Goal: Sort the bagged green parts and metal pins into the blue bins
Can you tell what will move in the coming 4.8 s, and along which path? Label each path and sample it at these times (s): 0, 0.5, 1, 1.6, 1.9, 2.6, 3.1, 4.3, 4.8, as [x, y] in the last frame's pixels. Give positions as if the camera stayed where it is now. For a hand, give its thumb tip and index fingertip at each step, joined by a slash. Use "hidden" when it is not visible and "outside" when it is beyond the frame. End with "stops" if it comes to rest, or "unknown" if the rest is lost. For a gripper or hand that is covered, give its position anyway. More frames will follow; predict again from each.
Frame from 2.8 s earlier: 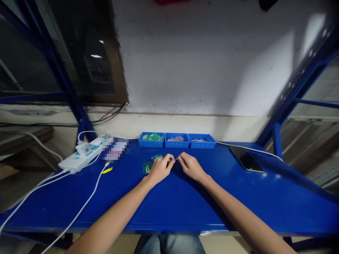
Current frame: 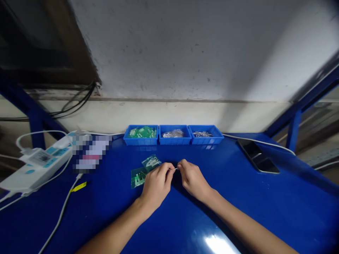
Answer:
thin metal pin: [175, 169] [173, 169] [175, 172] [174, 175] [175, 175] [175, 172] [173, 174] [174, 177] [174, 178]
left hand: [172, 170]/[173, 171] [168, 167]/[169, 173] [170, 172]/[171, 175] [169, 173]/[169, 184] [172, 175]/[172, 178] [170, 173]/[170, 178] [171, 176]/[171, 177] [171, 176]/[170, 182] [171, 178]/[170, 184]
right hand: [179, 166]/[179, 171] [176, 172]/[174, 170] [177, 174]/[175, 171] [178, 177]/[176, 178] [178, 174]/[178, 177] [178, 174]/[177, 173] [178, 175]/[176, 176] [177, 179]/[176, 180] [177, 177]/[177, 181]

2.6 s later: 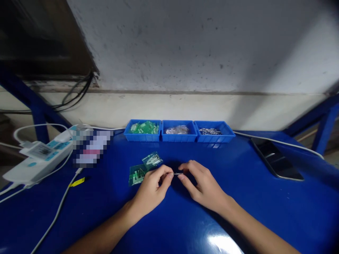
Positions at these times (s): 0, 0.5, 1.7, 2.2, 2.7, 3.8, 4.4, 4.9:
thin metal pin: [177, 174] [175, 176] [176, 179] [176, 180] [177, 180] [176, 178] stops
right hand: [181, 176]/[179, 174] [180, 177]/[178, 178] [179, 182]/[178, 182] [179, 180]/[179, 183] [181, 176]/[184, 186] [181, 180]/[179, 180] [180, 179]/[179, 172] [181, 180]/[180, 179]

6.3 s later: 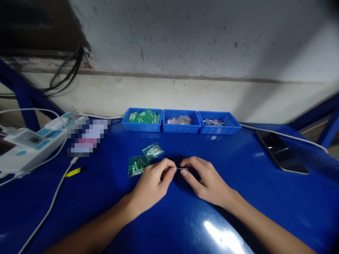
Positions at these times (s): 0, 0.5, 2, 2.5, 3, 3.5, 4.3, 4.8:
thin metal pin: [180, 169] [179, 168] [179, 167] [179, 168] [204, 174] [204, 174] [188, 170] [177, 167]
left hand: [174, 169]/[175, 173] [175, 170]/[176, 171] [174, 168]/[174, 173] [172, 166]/[174, 175] [178, 174]/[179, 180] [180, 182]/[181, 187] [183, 165]/[183, 163] [174, 160]/[172, 169]
right hand: [183, 172]/[181, 170] [184, 169]/[183, 172] [184, 169]/[183, 169] [186, 170]/[184, 171] [265, 138]/[262, 133] [210, 161]/[202, 153] [188, 162]/[187, 165] [181, 172]/[182, 170]

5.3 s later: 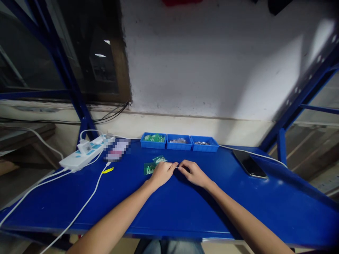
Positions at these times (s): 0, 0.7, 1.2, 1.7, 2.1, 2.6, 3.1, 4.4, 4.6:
left hand: [177, 162]/[173, 174] [175, 165]/[180, 166] [174, 163]/[174, 170] [176, 164]/[175, 170] [175, 164]/[171, 172] [177, 166]/[178, 167] [173, 164]/[178, 163] [175, 162]/[173, 175] [174, 160]/[173, 174]

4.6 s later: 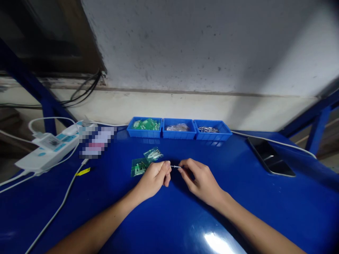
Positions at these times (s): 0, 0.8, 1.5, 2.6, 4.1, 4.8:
green bag of silvery pins: [153, 155] [153, 155] [153, 155] [153, 155] [165, 161] [178, 163]
left hand: [170, 161]/[168, 180] [172, 162]/[170, 179] [170, 165]/[171, 173] [170, 164]/[169, 178] [162, 161]/[163, 162] [167, 162]/[171, 163]
right hand: [181, 170]/[179, 169] [180, 172]/[179, 171] [180, 173]/[179, 169] [179, 174]/[179, 172] [187, 163]/[190, 167] [186, 168]/[185, 166]

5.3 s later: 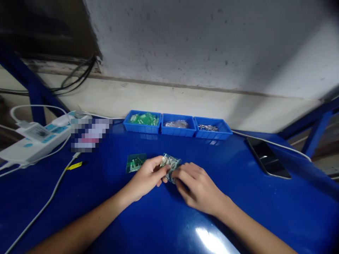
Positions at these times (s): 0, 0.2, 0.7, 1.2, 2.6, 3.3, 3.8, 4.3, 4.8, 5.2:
left hand: [173, 165]/[170, 171] [170, 162]/[166, 165] [163, 167]/[175, 172] [170, 162]/[172, 154] [167, 165]/[169, 168] [168, 161]/[173, 171] [170, 174]/[176, 175] [165, 156]/[174, 165] [175, 176]/[178, 175] [166, 156]/[175, 169]
right hand: [177, 182]/[172, 181] [168, 200]/[167, 196] [176, 169]/[176, 178] [179, 167]/[178, 167] [179, 171]/[177, 176] [182, 174]/[170, 168] [180, 164]/[176, 175] [184, 166]/[178, 160] [182, 164]/[177, 170] [183, 167]/[178, 165]

